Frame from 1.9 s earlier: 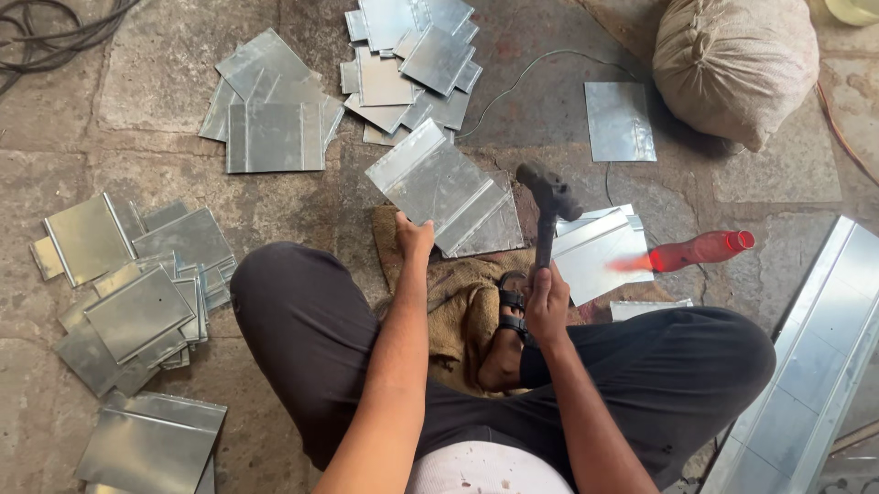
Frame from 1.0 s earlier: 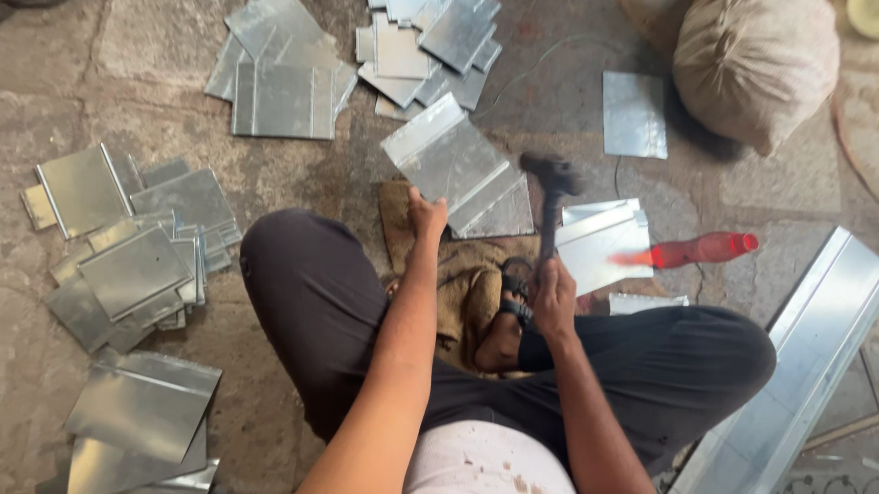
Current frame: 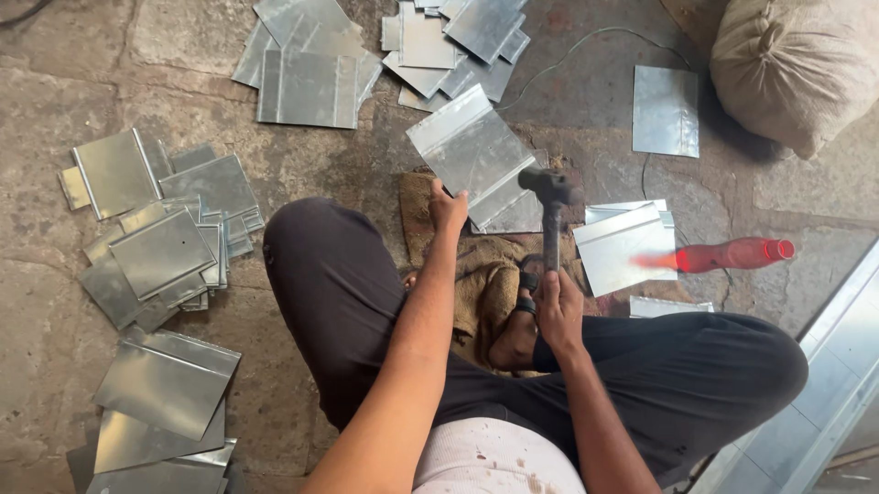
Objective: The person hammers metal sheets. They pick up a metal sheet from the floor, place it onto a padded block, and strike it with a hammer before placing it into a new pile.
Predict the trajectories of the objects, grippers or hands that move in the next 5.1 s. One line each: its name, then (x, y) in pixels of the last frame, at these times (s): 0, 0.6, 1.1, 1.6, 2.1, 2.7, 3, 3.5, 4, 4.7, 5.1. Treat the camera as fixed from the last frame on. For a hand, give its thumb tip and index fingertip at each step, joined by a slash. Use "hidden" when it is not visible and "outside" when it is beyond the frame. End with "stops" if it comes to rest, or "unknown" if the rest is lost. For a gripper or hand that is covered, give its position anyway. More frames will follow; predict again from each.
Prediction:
dark metal hammer: (551, 224) (536, 251) (599, 220) (576, 220) (568, 220) (574, 206) (565, 216) (538, 224) (539, 241) (555, 237) (550, 233)
creased metal sheet with a small hole: (470, 151) (478, 153) (485, 160) (483, 160) (480, 158) (476, 157) (475, 159) (472, 153) (473, 157) (456, 159) (476, 170)
left hand: (466, 187)/(440, 175) (472, 187)/(447, 176) (475, 191)/(451, 179) (471, 194)/(450, 183) (469, 190)/(447, 179) (467, 191)/(445, 182) (467, 189)/(446, 180) (465, 190)/(444, 182) (464, 192)/(445, 185) (452, 196)/(432, 192) (475, 196)/(472, 193)
right hand: (552, 276)/(541, 292) (536, 288)/(531, 299) (585, 269)/(566, 276) (570, 257)/(559, 262) (567, 240)/(558, 250) (576, 219)/(568, 234) (563, 243)/(555, 259) (545, 255)/(539, 273) (542, 267)/(536, 280) (556, 261)/(542, 281) (547, 261)/(532, 278)

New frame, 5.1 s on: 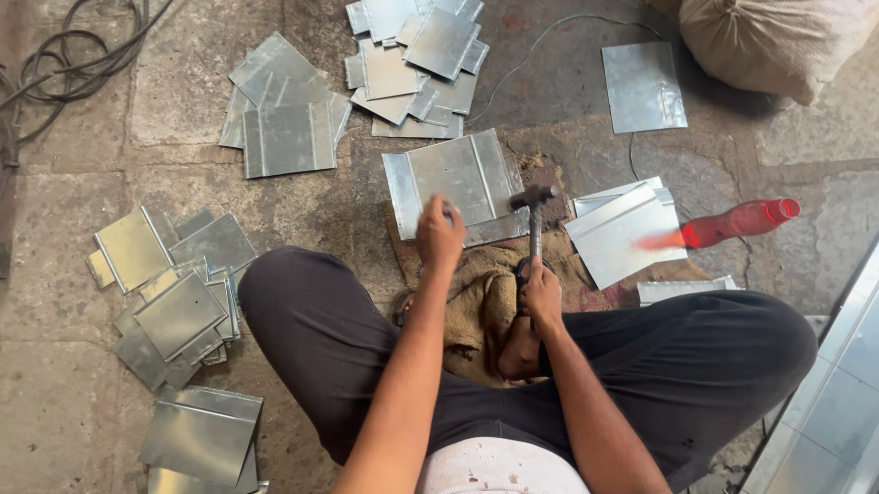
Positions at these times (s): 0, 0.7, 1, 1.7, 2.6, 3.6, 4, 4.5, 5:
dark metal hammer: (536, 231) (518, 232) (684, 221) (766, 214) (617, 230) (615, 151) (543, 223) (781, 242) (678, 140)
creased metal sheet with a small hole: (449, 184) (452, 185) (460, 186) (464, 184) (465, 186) (465, 187) (464, 187) (467, 192) (467, 194)
left hand: (453, 209)/(450, 206) (423, 194)/(394, 184) (425, 194)/(400, 184) (429, 197)/(402, 183) (430, 201)/(406, 189) (430, 201)/(405, 188) (431, 199)/(409, 189) (427, 206)/(402, 190) (427, 209)/(408, 192)
right hand: (537, 259)/(527, 279) (524, 264)/(520, 280) (627, 278)/(601, 260) (685, 274)/(652, 256) (579, 246)/(569, 263) (609, 231)/(593, 230) (545, 250)/(547, 273) (684, 272)/(637, 250) (653, 221)/(622, 229)

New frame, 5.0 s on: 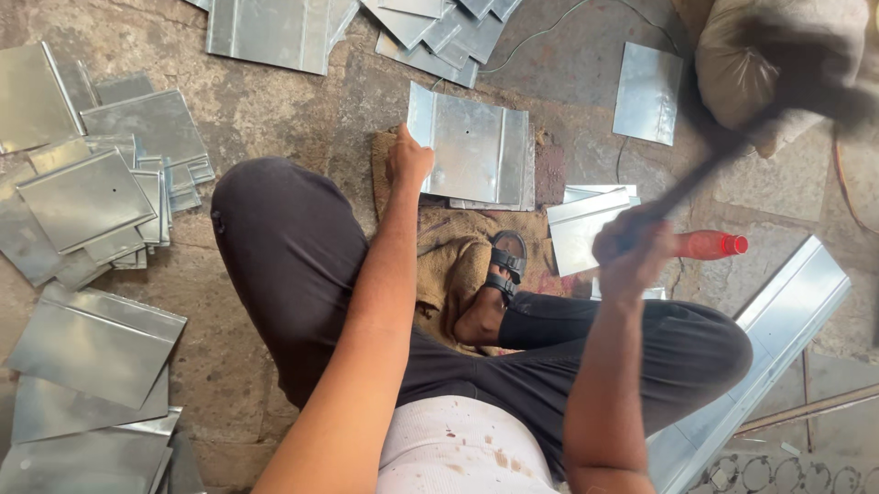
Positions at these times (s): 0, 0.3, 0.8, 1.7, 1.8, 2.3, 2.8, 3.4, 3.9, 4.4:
dark metal hammer: (721, 154) (551, 210) (772, 266) (538, 189) (556, 175) (579, 199) (767, 224) (766, 147) (568, 154) (536, 179)
right hand: (671, 224)/(633, 223) (556, 237)/(536, 250) (657, 266)/(615, 244) (546, 225)/(532, 245) (552, 223)/(537, 242) (547, 226)/(540, 233) (656, 257)/(623, 232) (675, 226)/(643, 217) (572, 213)/(550, 235) (548, 211)/(534, 236)

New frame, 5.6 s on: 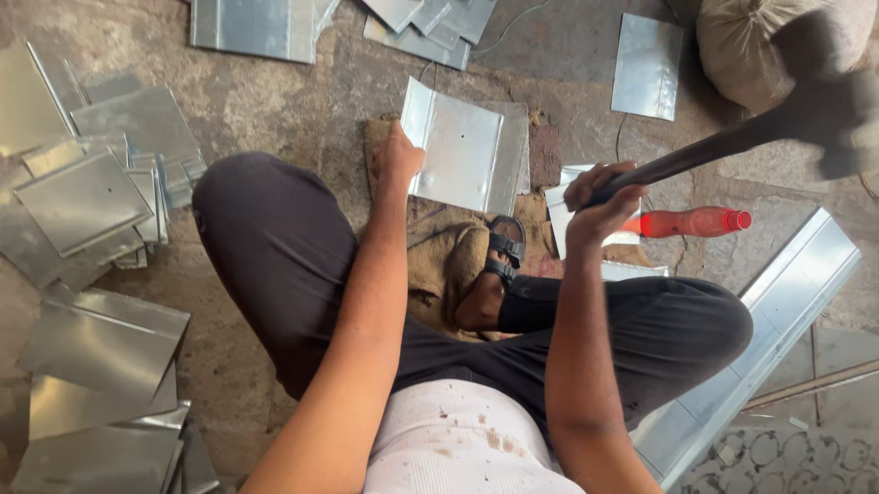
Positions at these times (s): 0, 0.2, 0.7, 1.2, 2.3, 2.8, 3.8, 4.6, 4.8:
dark metal hammer: (721, 144) (521, 155) (624, 128) (661, 105) (538, 153) (537, 163) (556, 176) (607, 172) (539, 195)
creased metal sheet with a small hole: (460, 150) (460, 148) (461, 151) (462, 150) (462, 143) (456, 132) stops
right hand: (634, 195)/(594, 190) (535, 182)/(526, 206) (581, 181)/(552, 191) (607, 183)/(573, 194) (531, 198)/(517, 216) (530, 211)/(517, 230) (548, 231)/(528, 236) (577, 222)/(554, 228) (529, 227)/(521, 231)

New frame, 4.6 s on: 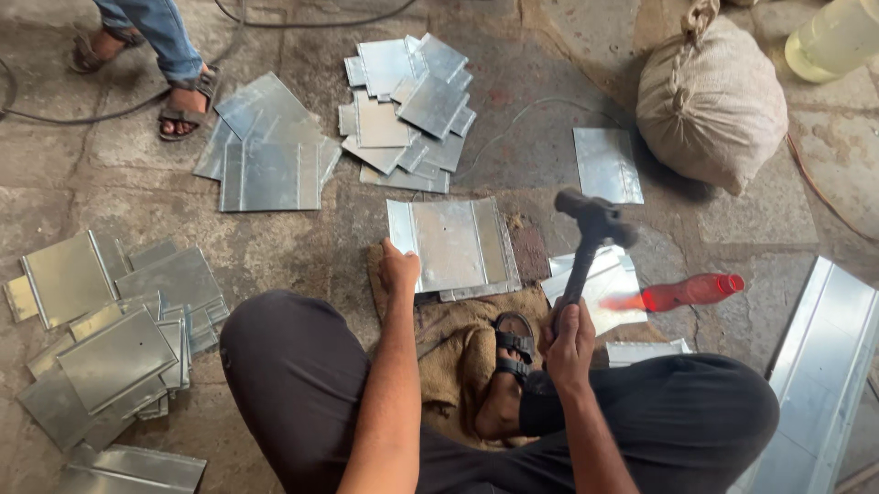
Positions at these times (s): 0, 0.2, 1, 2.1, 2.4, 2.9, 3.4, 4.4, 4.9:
dark metal hammer: (582, 261) (528, 290) (518, 293) (506, 259) (556, 271) (535, 285) (530, 282) (564, 254) (557, 270)
creased metal sheet with a small hole: (446, 244) (445, 244) (449, 241) (448, 242) (442, 233) (468, 253) (455, 253) (448, 247) (451, 247)
left hand: (410, 252)/(391, 242) (409, 251)/(388, 238) (414, 248)/(392, 234) (411, 252)/(389, 236) (405, 241)/(393, 226) (415, 273)/(443, 255) (481, 287)/(456, 248) (460, 242)/(446, 218) (462, 234)/(455, 211)
right hand: (566, 311)/(548, 319) (525, 321)/(520, 326) (526, 336)/(520, 351) (514, 281)/(511, 296) (551, 287)/(540, 306) (560, 287)/(522, 303) (526, 289)/(511, 302) (546, 306)/(541, 297) (561, 312)/(544, 323)

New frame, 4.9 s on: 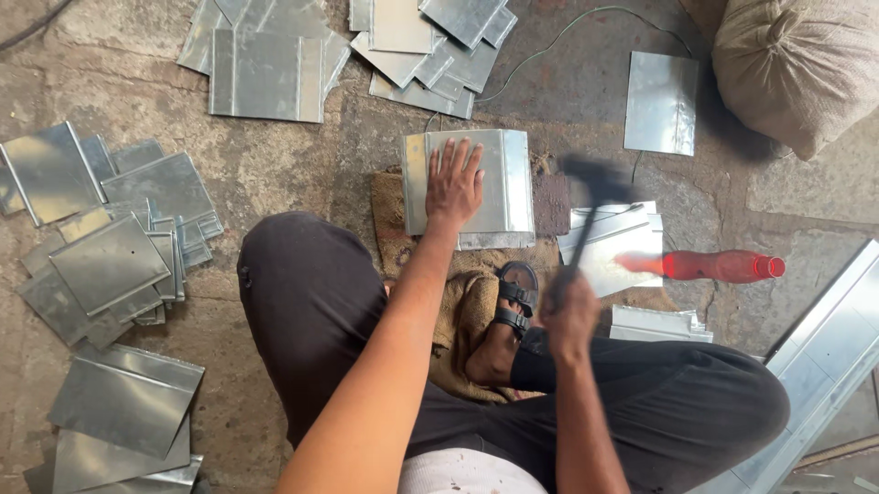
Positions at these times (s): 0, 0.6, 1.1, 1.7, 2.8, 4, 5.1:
dark metal hammer: (584, 231) (546, 236) (560, 273) (603, 266) (808, 302) (761, 229) (554, 208)
creased metal sheet with a small hole: (467, 182) (469, 179) (472, 180) (473, 178) (474, 200) (476, 198) (475, 209)
left hand: (481, 170)/(477, 141) (479, 163)/(478, 130) (482, 169)/(482, 133) (485, 165)/(482, 130) (485, 191)/(487, 160) (487, 190)/(489, 158) (484, 203)/(483, 173)
right hand: (578, 279)/(557, 286) (549, 287)/(540, 305) (553, 310)/(540, 312) (573, 293)/(555, 299) (696, 324)/(658, 294) (674, 303)/(642, 294) (562, 263)/(544, 278)

